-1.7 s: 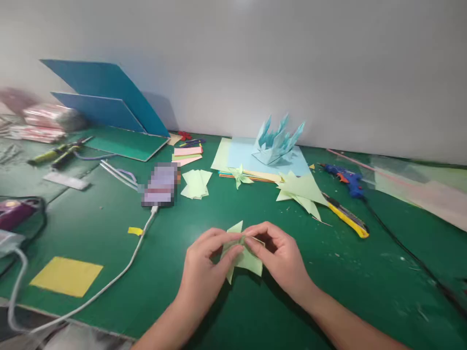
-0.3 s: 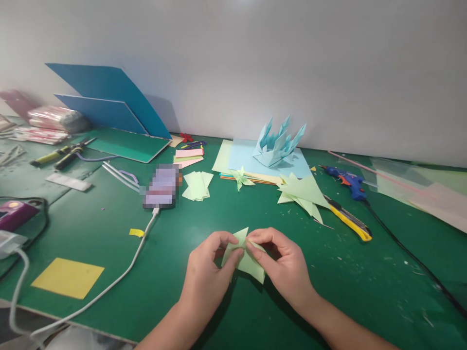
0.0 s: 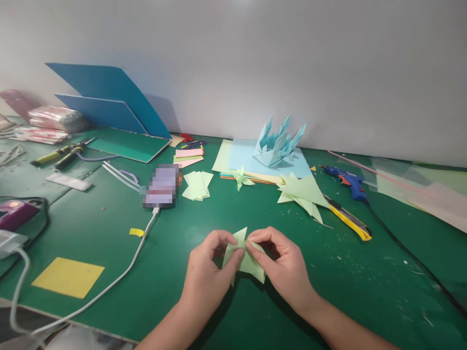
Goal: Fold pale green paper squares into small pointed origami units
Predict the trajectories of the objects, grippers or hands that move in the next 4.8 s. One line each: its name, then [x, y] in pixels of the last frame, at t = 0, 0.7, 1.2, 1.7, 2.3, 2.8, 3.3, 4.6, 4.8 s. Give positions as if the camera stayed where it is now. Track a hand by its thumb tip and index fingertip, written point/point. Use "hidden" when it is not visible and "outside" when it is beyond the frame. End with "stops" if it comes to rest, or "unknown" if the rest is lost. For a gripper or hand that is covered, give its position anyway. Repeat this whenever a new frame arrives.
pale green folded origami paper: [243, 255] [243, 257] [235, 250] [230, 242] [229, 241] [229, 243] [228, 243] [234, 241] [234, 241]
left hand: [237, 250]/[234, 248] [236, 255]/[227, 246] [235, 244]/[222, 232] [231, 232]/[227, 228] [228, 233]/[216, 225] [230, 234]/[220, 229] [231, 233]/[232, 241] [242, 244]/[243, 239] [243, 243]/[244, 240]
right hand: [249, 244]/[251, 249] [250, 257]/[251, 232] [251, 250]/[259, 227] [246, 247]/[248, 227] [245, 245]/[243, 233] [251, 243]/[241, 244] [246, 255]/[237, 259] stops

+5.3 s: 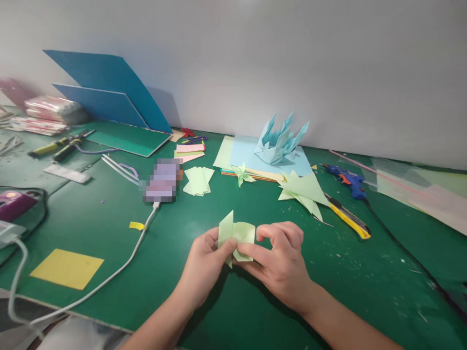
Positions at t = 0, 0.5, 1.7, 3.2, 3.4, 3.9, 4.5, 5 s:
pale green folded origami paper: [236, 237] [232, 234] [236, 246] [238, 247] [241, 247] [241, 244] [240, 238] [241, 255]
left hand: [244, 237]/[243, 233] [239, 229]/[239, 222] [245, 237]/[238, 241] [233, 226]/[229, 234] [236, 227]/[232, 232] [232, 223]/[232, 228] [230, 236]/[234, 238] [223, 255]/[232, 273]
right hand: [238, 252]/[242, 253] [260, 246]/[252, 228] [247, 242]/[264, 257] [248, 241]/[265, 259] [253, 238]/[266, 259] [254, 236]/[264, 258] [253, 232]/[250, 241] [254, 258]/[250, 270]

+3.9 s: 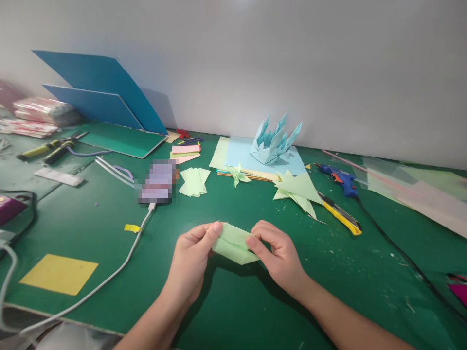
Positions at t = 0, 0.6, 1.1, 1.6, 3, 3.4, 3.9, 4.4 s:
pale green folded origami paper: [235, 244] [234, 237] [236, 255] [236, 259] [238, 256] [238, 255] [235, 255] [234, 255]
left hand: [225, 223]/[227, 229] [225, 236]/[228, 237] [218, 255]/[227, 273] [217, 272]/[226, 289] [230, 264]/[232, 275] [231, 258]/[230, 271] [227, 255]/[220, 268] [220, 255]/[219, 269]
right hand: [247, 235]/[258, 256] [247, 232]/[244, 240] [248, 258]/[245, 269] [261, 266]/[262, 271] [245, 260]/[251, 270] [246, 256]/[253, 268] [245, 256]/[256, 268] [246, 256]/[257, 268]

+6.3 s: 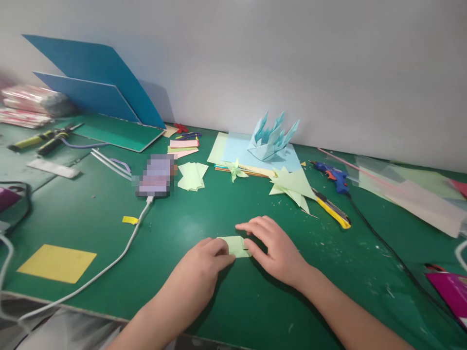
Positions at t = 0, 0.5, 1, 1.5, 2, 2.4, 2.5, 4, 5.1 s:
pale green folded origami paper: [233, 247] [235, 246] [235, 247] [235, 248] [232, 250] [232, 250] [232, 250] [235, 246] [244, 245]
left hand: [219, 259]/[236, 266] [219, 246]/[226, 254] [217, 246]/[230, 249] [223, 245]/[225, 257] [222, 248]/[226, 255] [223, 250]/[225, 257] [222, 250]/[224, 258] [230, 250]/[231, 251] [240, 239]/[237, 256]
right hand: [248, 240]/[238, 237] [236, 246]/[235, 237] [236, 247]/[234, 240] [239, 240]/[234, 245] [240, 249]/[236, 252] [239, 250]/[240, 255] [239, 250]/[239, 254] [244, 245]/[238, 249] [252, 242]/[250, 239]

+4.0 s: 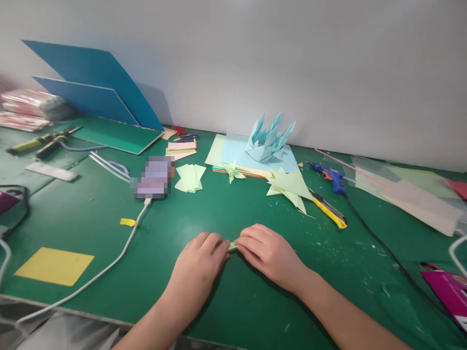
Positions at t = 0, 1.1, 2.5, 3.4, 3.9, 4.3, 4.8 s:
left hand: [226, 251]/[228, 252] [236, 240]/[233, 257] [244, 242]/[234, 252] [240, 248]/[243, 257] [241, 243]/[242, 253] [242, 245]/[243, 252] [242, 242]/[242, 245]
right hand: [240, 246]/[235, 250] [248, 243]/[246, 240] [244, 247]/[247, 228] [247, 249]/[245, 253] [246, 251]/[243, 256] [247, 251]/[242, 255] [246, 255]/[241, 253]

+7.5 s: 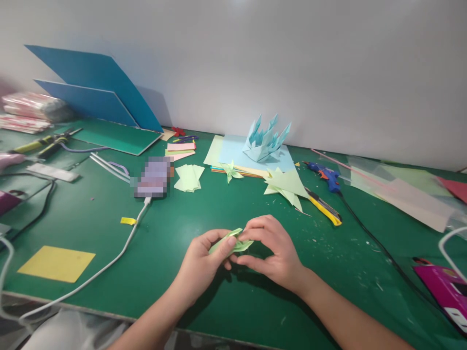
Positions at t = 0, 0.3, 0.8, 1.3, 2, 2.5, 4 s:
left hand: [239, 238]/[239, 247] [240, 238]/[242, 248] [241, 242]/[243, 238] [241, 242]/[242, 239] [236, 239]/[235, 244] [233, 246]/[233, 248] [234, 237]/[237, 242]
right hand: [239, 259]/[239, 241] [241, 249]/[237, 250] [242, 243]/[241, 247] [235, 247]/[241, 248] [235, 249]/[241, 252] [236, 245]/[242, 256] [239, 241]/[243, 248]

